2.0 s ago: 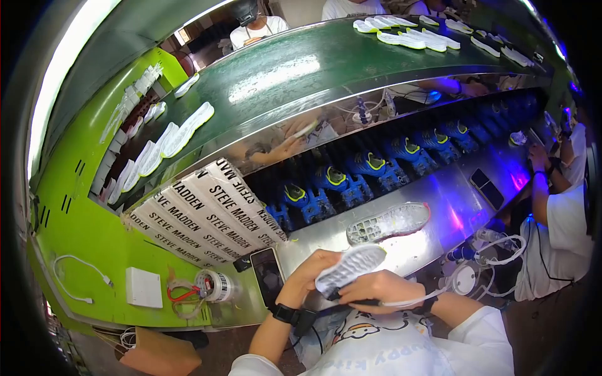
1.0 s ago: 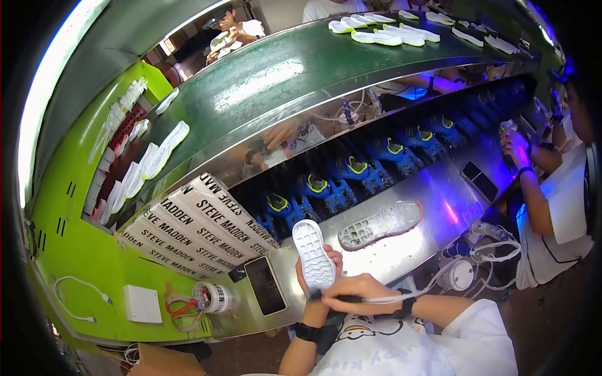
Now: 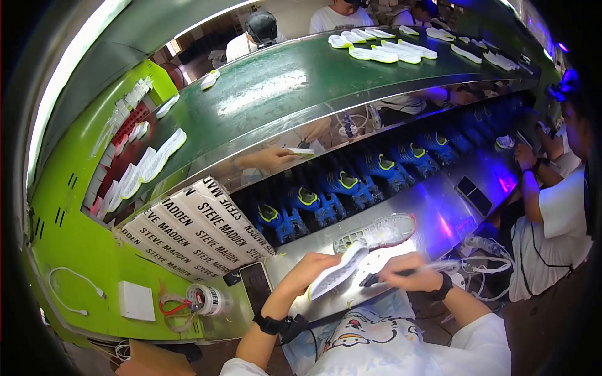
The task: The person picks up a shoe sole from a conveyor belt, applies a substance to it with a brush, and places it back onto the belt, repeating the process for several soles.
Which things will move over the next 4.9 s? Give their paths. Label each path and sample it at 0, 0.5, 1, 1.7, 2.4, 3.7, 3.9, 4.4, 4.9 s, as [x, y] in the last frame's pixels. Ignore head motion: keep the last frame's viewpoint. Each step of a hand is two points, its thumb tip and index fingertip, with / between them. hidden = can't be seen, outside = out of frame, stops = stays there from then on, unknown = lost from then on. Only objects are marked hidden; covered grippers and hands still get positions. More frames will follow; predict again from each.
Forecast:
black glue brush with tube: [388, 275] [404, 250] [427, 241] [419, 236] [358, 280] [351, 299] [359, 299] [383, 303] [406, 284]
white sole with lime trim: [338, 271] [174, 149] stops
white sole with lime trim: [373, 55] [373, 55] [373, 55] [354, 79] [333, 264] [336, 261] [329, 262] [358, 270] [357, 274]
left hand: [339, 258]/[345, 260] [228, 150]/[254, 135] [337, 65]/[336, 60] [335, 70]/[334, 73] [310, 261]/[331, 250] [321, 267]/[341, 247] [313, 264]/[332, 246] [342, 255]/[363, 256] [359, 258]/[364, 260]
right hand: [386, 277]/[383, 278] [422, 236]/[403, 245] [430, 244]/[427, 239] [424, 238]/[419, 230] [355, 287]/[348, 277] [350, 305]/[344, 296] [353, 305]/[345, 299] [375, 309]/[371, 306] [400, 286]/[395, 286]

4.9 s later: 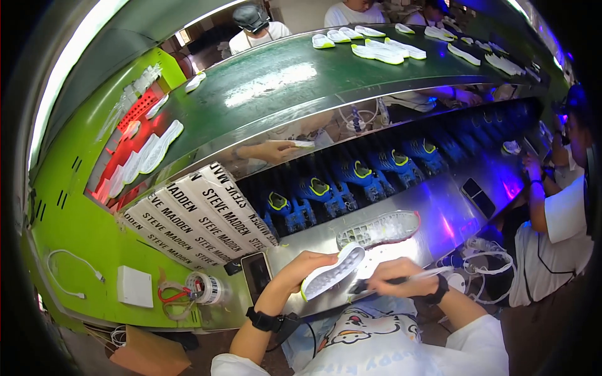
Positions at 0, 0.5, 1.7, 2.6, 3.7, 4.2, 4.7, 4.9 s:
black glue brush with tube: [381, 283] [419, 247] [411, 254] [354, 293] [365, 294] [387, 293] [418, 263] [418, 268]
white sole with lime trim: [333, 271] [194, 111] stops
white sole with lime trim: [378, 54] [378, 54] [309, 203] [338, 258] [333, 253] [359, 258] [365, 263] [365, 237]
left hand: [337, 256]/[343, 259] [257, 127]/[282, 117] [293, 216]/[305, 189] [316, 248]/[339, 247] [318, 250]/[341, 235] [352, 246]/[370, 248] [370, 248]/[376, 253] [360, 221]/[377, 215]
right hand: [375, 285]/[371, 285] [439, 232]/[421, 243] [404, 262]/[395, 250] [361, 299]/[345, 295] [358, 294]/[351, 291] [381, 299]/[373, 297] [415, 265]/[408, 267] [431, 256]/[417, 262]

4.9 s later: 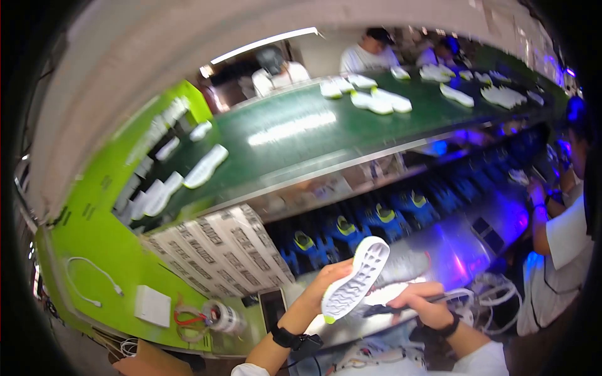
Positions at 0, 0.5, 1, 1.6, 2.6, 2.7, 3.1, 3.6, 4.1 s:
black glue brush with tube: [397, 306] [427, 264] [448, 268] [433, 267] [371, 318] [389, 300] [374, 333] [398, 324] [372, 324]
white sole with lime trim: [356, 279] [231, 168] stops
white sole with lime trim: [372, 102] [372, 102] [372, 102] [385, 114] [362, 297] [359, 299] [351, 298] [369, 324] [358, 302]
left hand: [349, 265]/[366, 261] [373, 114]/[373, 111] [353, 126]/[345, 118] [382, 117]/[372, 118] [343, 299]/[364, 294] [339, 299]/[362, 293] [329, 291]/[356, 287] [369, 308]/[375, 321] [344, 298]/[365, 286]
right hand: [408, 296]/[397, 302] [430, 270]/[426, 259] [449, 273]/[446, 263] [440, 272]/[438, 263] [371, 322]/[366, 316] [377, 304]/[374, 295] [373, 339]/[363, 334] [400, 331]/[391, 327] [371, 329]/[364, 323]

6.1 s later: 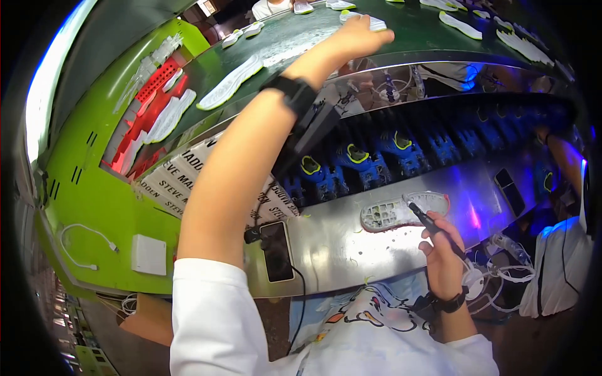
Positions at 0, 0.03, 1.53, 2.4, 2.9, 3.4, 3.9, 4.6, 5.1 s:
black glue brush with tube: [433, 227] [431, 226] [377, 272] [365, 281] [384, 255] [363, 262] [366, 284] [419, 256] [435, 228]
white sole with lime trim: [367, 21] [367, 21] [343, 229] [360, 246] [358, 246] [338, 238] [349, 243] [367, 252] [232, 79]
left hand: [380, 35]/[366, 17] [383, 41]/[366, 15] [326, 228]/[346, 217] [341, 235]/[362, 233] [340, 232]/[366, 232] [323, 236]/[346, 221] [334, 235]/[361, 229] [371, 239]/[383, 230] [346, 42]/[361, 43]
right hand: [441, 233]/[436, 220] [436, 236]/[434, 220] [378, 275]/[372, 265] [362, 292]/[349, 286] [380, 270]/[374, 259] [353, 277]/[348, 267] [364, 288]/[360, 284] [418, 259]/[411, 262] [456, 222]/[439, 225]

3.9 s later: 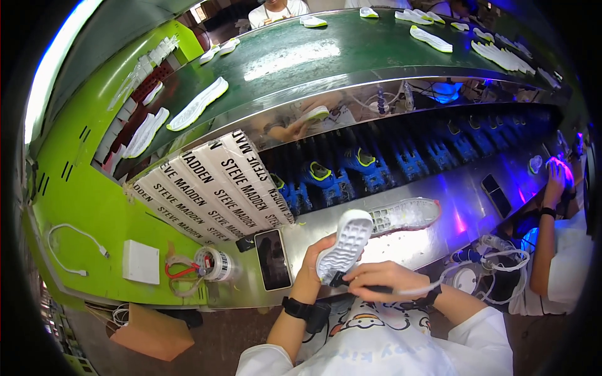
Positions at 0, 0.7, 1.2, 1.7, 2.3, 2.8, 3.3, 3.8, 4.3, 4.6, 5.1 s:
black glue brush with tube: [363, 284] [413, 254] [425, 228] [441, 225] [437, 233] [372, 273] [376, 290] [407, 277] [376, 274] [400, 263] [405, 277]
white sole with lime trim: [344, 246] [362, 253] [237, 84] stops
white sole with lime trim: [431, 39] [431, 39] [431, 39] [423, 36] [380, 110] [354, 245] [351, 251] [370, 270] [360, 242] [359, 241] [389, 248]
left hand: [329, 239]/[354, 233] [365, 241]/[375, 233] [346, 56]/[358, 57] [434, 62]/[431, 42] [350, 112]/[362, 107] [335, 246]/[354, 241] [326, 240]/[355, 234] [352, 239]/[369, 252] [345, 242]/[363, 225] [340, 235]/[367, 222] [379, 236]/[395, 236]
right hand: [362, 288]/[357, 285] [411, 257]/[405, 261] [445, 221]/[429, 225] [442, 232]/[439, 224] [435, 237]/[431, 226] [375, 269]/[371, 260] [375, 291]/[363, 284] [404, 284]/[395, 279] [379, 275]/[373, 265] [385, 268]/[377, 271] [401, 284]/[395, 285]

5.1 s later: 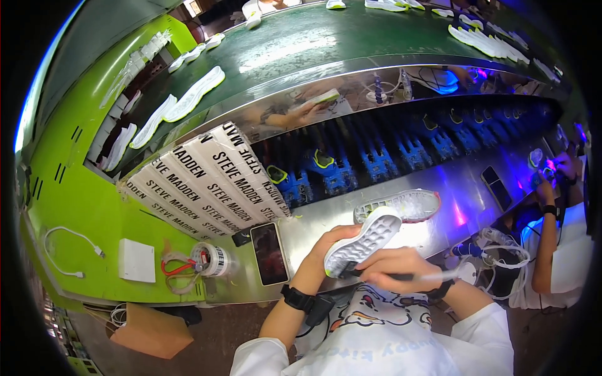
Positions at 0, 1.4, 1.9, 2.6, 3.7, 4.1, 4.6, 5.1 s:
black glue brush with tube: [378, 274] [366, 274] [383, 271] [369, 292] [395, 234] [390, 263] [440, 234] [461, 234]
white sole with lime trim: [362, 243] [340, 241] [340, 249] [356, 251] [365, 255] [344, 241] [198, 79] [198, 79]
left hand: [354, 229]/[372, 229] [326, 234]/[348, 220] [322, 239]/[351, 232] [344, 248]/[363, 235] [350, 246]/[374, 240] [330, 229]/[354, 215] [283, 83]/[312, 77] [310, 52]/[299, 56]
right hand: [373, 280]/[367, 281] [363, 267]/[358, 266] [363, 267]/[360, 281] [366, 292]/[366, 290] [393, 223]/[385, 232] [419, 263]/[405, 266] [447, 233]/[433, 234] [457, 237]/[459, 223]

